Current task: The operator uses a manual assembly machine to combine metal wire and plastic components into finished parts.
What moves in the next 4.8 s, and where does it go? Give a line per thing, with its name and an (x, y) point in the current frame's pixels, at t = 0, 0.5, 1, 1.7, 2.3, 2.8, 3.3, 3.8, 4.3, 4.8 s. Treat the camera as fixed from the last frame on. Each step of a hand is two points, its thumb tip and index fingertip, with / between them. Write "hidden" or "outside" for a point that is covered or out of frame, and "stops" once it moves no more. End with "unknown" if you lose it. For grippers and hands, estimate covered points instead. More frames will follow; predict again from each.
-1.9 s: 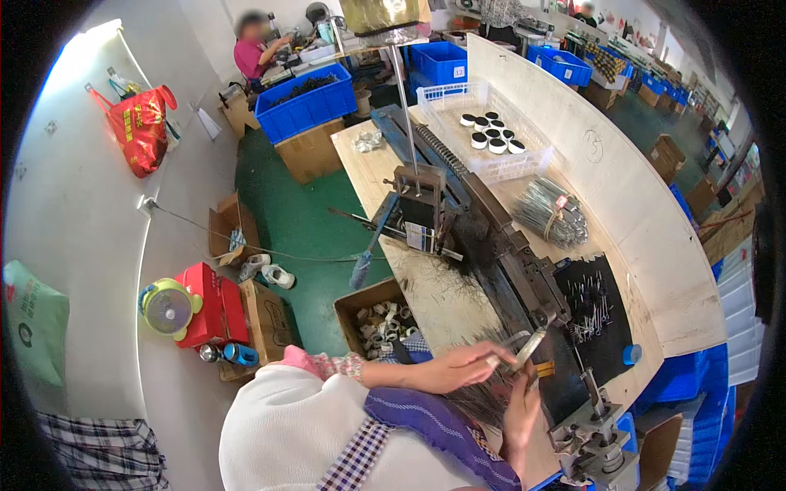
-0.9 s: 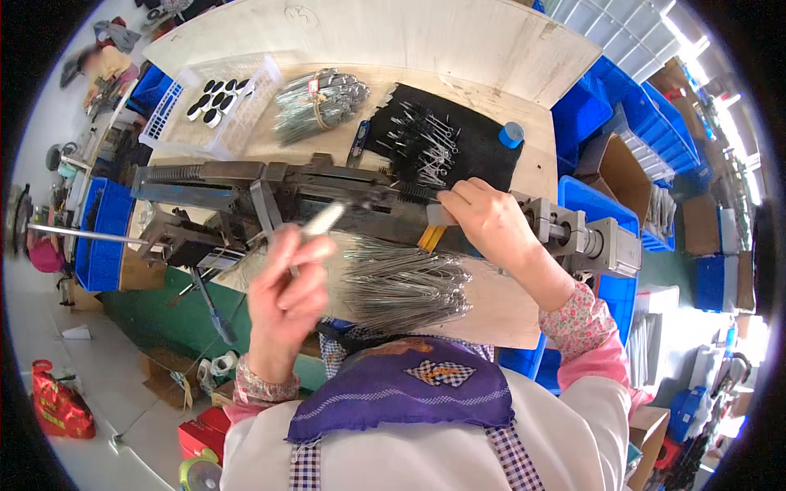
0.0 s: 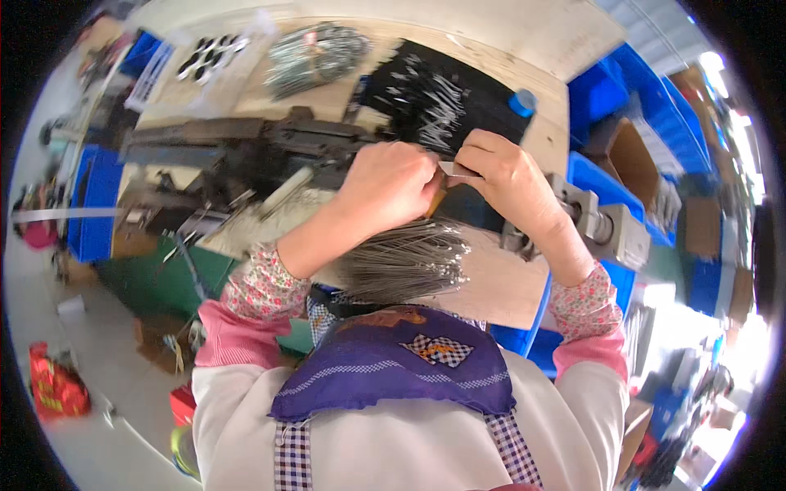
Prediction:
yellow bristle holder: (436, 200) (436, 200) (436, 200) (429, 193) (434, 231) (457, 226) (427, 232) (526, 211) (516, 151) (424, 160)
flat gray metal plate: (458, 169) (390, 146) (379, 145) (442, 182) hidden hidden hidden hidden (556, 138) (442, 133)
silver clamp lever: (286, 190) (286, 190) (357, 194) (361, 210) stops
blue-handled lever: (200, 295) (200, 295) (200, 295) (206, 264) (220, 285) stops
U-shaped metal wire: (440, 169) (368, 149) (387, 158) (412, 172) stops
left hand: (430, 177)/(417, 180) (377, 230)/(379, 217) (384, 202)/(389, 201) (233, 263)/(207, 255) (352, 222)/(350, 249) (266, 190)/(290, 199) (248, 191)/(267, 197) (283, 189)/(303, 196) (421, 156)/(431, 176) (414, 157)/(426, 174)
right hand: (459, 178)/(465, 167) (391, 146)/(388, 135) (394, 151)/(389, 145) (443, 186)/(446, 179) (445, 213)/(449, 208) (459, 215)/(451, 202) (426, 214)/(423, 213) (530, 187)/(522, 185) (528, 137)/(527, 130) (435, 156)/(433, 151)

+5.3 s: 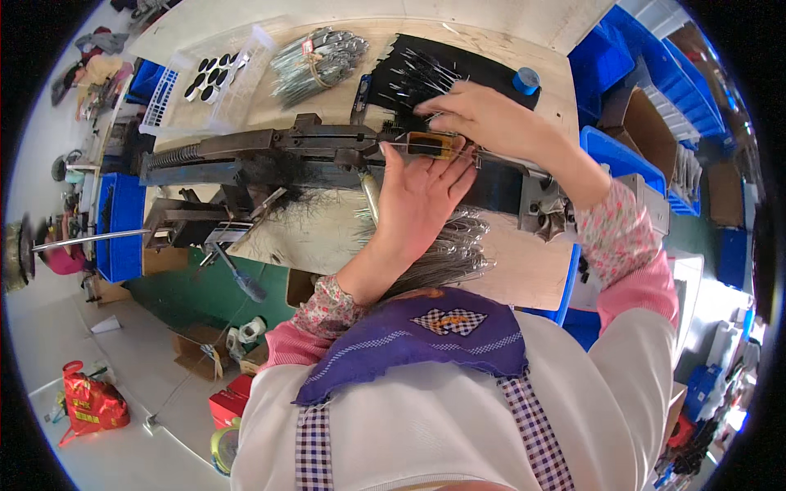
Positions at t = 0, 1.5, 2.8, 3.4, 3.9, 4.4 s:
yellow bristle holder: (430, 146) (404, 145) (398, 141) (425, 158) (428, 178) (428, 178)
flat gray metal plate: hidden (412, 135) (409, 133) (455, 219) (461, 251) (610, 242)
blue-handled lever: (249, 287) (249, 287) (249, 287) (249, 287) (217, 276) (240, 298)
left hand: (380, 141)/(456, 137) (347, 152)/(407, 138) (340, 152)/(402, 142) (396, 155)/(421, 152) (236, 278)/(203, 264) (418, 287)/(401, 207)
right hand: (443, 132)/(433, 119) (433, 136)/(423, 126) (436, 152)/(423, 125) (473, 223)/(472, 215) (464, 263)/(460, 248) (571, 229)/(574, 219)

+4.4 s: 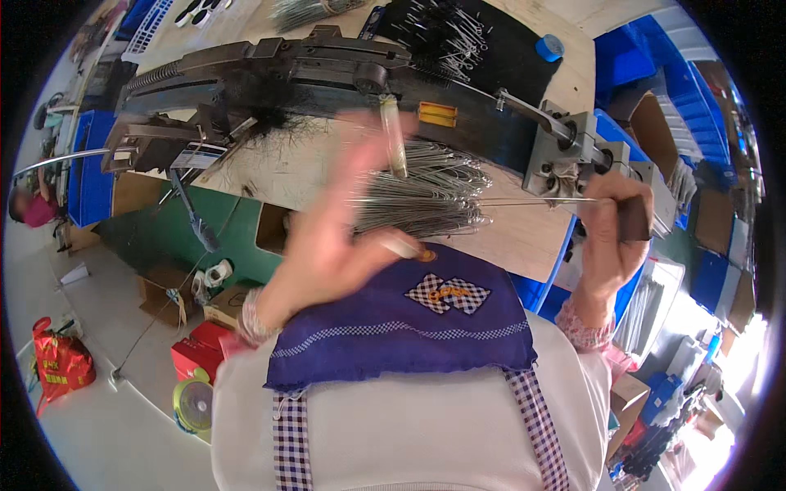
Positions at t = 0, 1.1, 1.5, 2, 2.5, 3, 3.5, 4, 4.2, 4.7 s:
yellow bristle holder: (437, 114) (437, 114) (437, 114) (437, 114) (434, 110) (529, 169) (414, 71) (439, 79) (421, 71) (414, 74)
flat gray metal plate: (632, 220) (494, 95) (439, 66) (407, 66) (474, 95) (542, 137) (434, 65) (460, 39) (469, 26) (421, 62)
silver clamp lever: (393, 137) (393, 137) (369, 118) (344, 98) (367, 132) stops
U-shaped metal wire: (459, 82) (454, 0) hidden hidden hidden hidden hidden hidden hidden hidden
U-shaped metal wire: (528, 201) (494, 130) (411, 61) (384, 57) (472, 88) stops
left hand: (412, 235)/(405, 134) (464, 146)/(463, 158) (376, 62)/(392, 58) (338, 92)/(373, 101) (228, 143)/(249, 144) (410, 115)/(418, 140) (425, 77)/(437, 97) (415, 69)/(461, 88) (372, 58)/(448, 66) (341, 68)/(421, 64)
right hand: (593, 197)/(598, 187) (478, 14)/(482, 2) (433, 74)/(430, 57) (396, 74)/(402, 61) (448, 107)/(451, 98) (533, 163)/(545, 163) (447, 66)/(436, 53) (449, 66)/(436, 58) (474, 53)/(457, 33) (446, 64)/(438, 55)

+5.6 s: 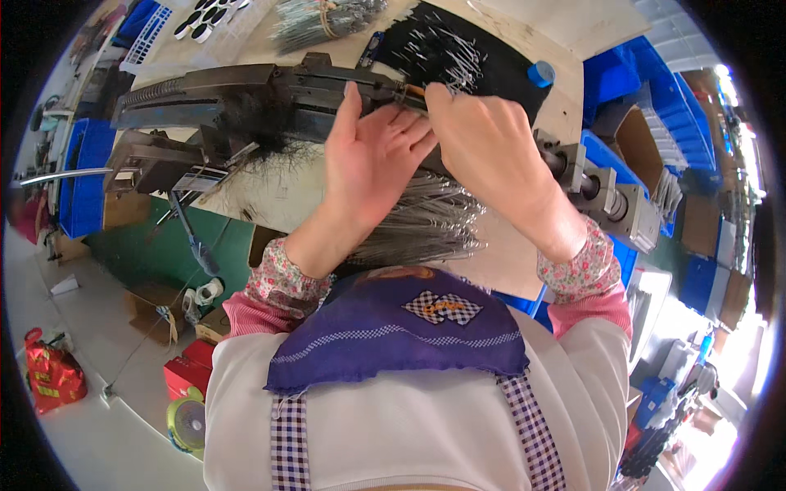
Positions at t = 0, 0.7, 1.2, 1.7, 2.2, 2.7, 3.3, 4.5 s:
yellow bristle holder: (415, 98) (428, 160) (428, 160) (428, 160) (428, 160) (428, 160) (428, 160) (451, 165)
flat gray metal plate: (432, 101) hidden hidden hidden (454, 135) (442, 122) (427, 106) hidden
silver clamp lever: (374, 162) (374, 162) (374, 162) (374, 162) (338, 121) (368, 162) stops
blue-handled lever: (204, 259) (204, 259) (204, 259) (204, 259) (204, 259) (204, 259) (204, 259) (184, 239)
U-shaped metal wire: (476, 124) (476, 124) (476, 124) (462, 116) (449, 108) (458, 64) hidden hidden
U-shaped metal wire: hidden hidden hidden (307, 175) (277, 95) (495, 139) (413, 102) (421, 114)
left hand: (349, 84)/(425, 96) (284, 217)/(285, 187) (223, 231)/(176, 227) (331, 189)/(341, 178) (294, 144)/(306, 136) (471, 155)/(472, 172) (349, 140)/(366, 134) (195, 218)/(198, 218)
right hand: (452, 126)/(455, 117) (444, 232)/(444, 224) (499, 214)/(506, 201) (482, 140)/(485, 127) (476, 139)/(468, 122) (485, 90)/(482, 71) (416, 106)/(417, 90) (449, 157)/(460, 148)

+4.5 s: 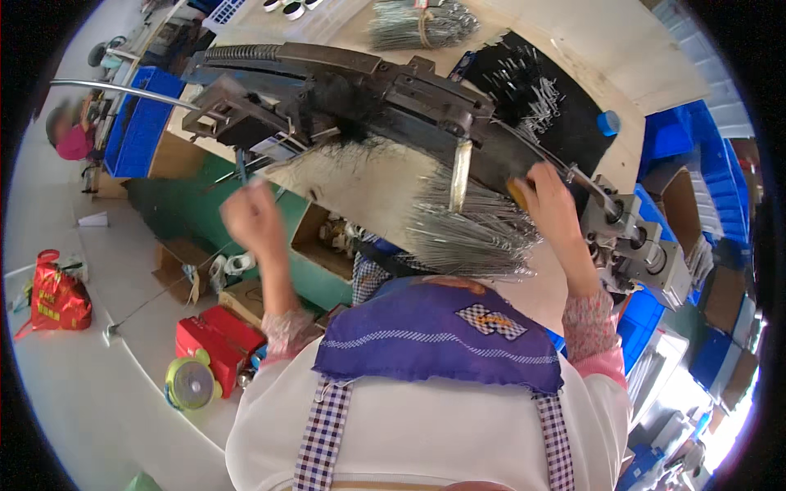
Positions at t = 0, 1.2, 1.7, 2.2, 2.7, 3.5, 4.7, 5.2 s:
yellow bristle holder: (519, 193) (614, 201) (518, 131) (514, 130) (517, 140) (512, 129) (505, 192) (505, 192)
flat gray metal plate: hidden (645, 210) (547, 120) (577, 97) (515, 126) (528, 123) (531, 251) (630, 275)
blue-handled lever: (247, 196) (278, 216) (278, 216) (278, 216) (278, 216) (278, 216) (209, 225) (269, 224)
left hand: (261, 179)/(263, 180) (540, 149)/(539, 168) (518, 140)/(525, 161) (476, 104)/(540, 141) (464, 115)/(526, 133) (449, 105)/(517, 126) (227, 215)/(191, 204) (522, 262)/(531, 253)
right hand: (521, 185)/(533, 179) (622, 181)/(620, 183) (540, 140)/(531, 130) (574, 130)/(564, 103) (540, 139)/(534, 127) (548, 150)/(548, 130) (526, 248)/(529, 240) (600, 234)/(600, 218)

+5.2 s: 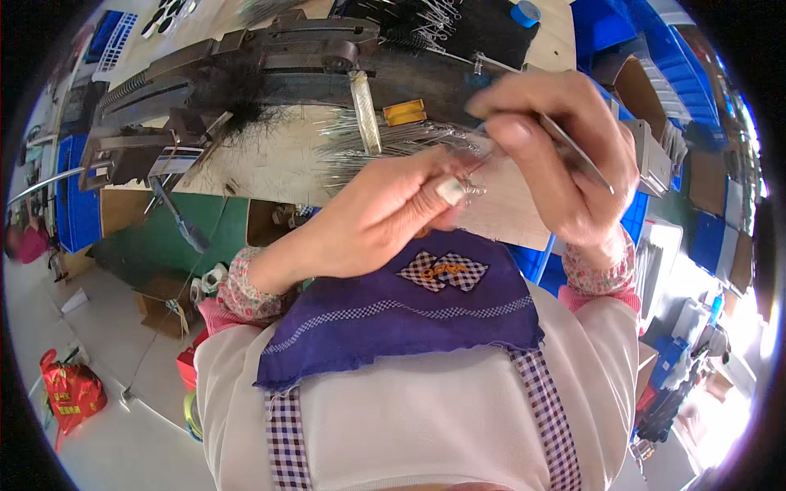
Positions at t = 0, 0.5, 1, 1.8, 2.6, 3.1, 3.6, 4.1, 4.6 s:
yellow bristle holder: (404, 112) (404, 112) (404, 112) (404, 112) (404, 112) (420, 125) (530, 52) (391, 47) (414, 46)
flat gray metal plate: (575, 152) (443, 71) (420, 57) (385, 37) (366, 47) (450, 114) (575, 41) (418, 30) (431, 13)
silver clamp lever: (365, 113) (365, 85) (258, 95) (258, 95) (340, 106) stops
U-shaped metal wire: (436, 53) (415, 47) outside hidden hidden hidden hidden hidden hidden
U-shaped metal wire: (479, 162) (375, 59) (463, 100) (357, 29) (386, 37) (404, 44) stops
left hand: (426, 178)/(441, 165) (384, 106)/(400, 127) (446, 125)/(445, 132) (283, 87)/(318, 110) (369, 126)/(357, 117) (211, 133)/(227, 130) (447, 58)/(454, 81) (403, 56)/(419, 71) (376, 33)/(442, 46)
right hand: (509, 108)/(501, 88) (471, 73)/(453, 54) outside (376, 43)/(382, 29) (386, 58)/(376, 40) (442, 112)/(452, 103) (539, 35)/(532, 30) (419, 45)/(403, 36) (426, 27)/(411, 26)

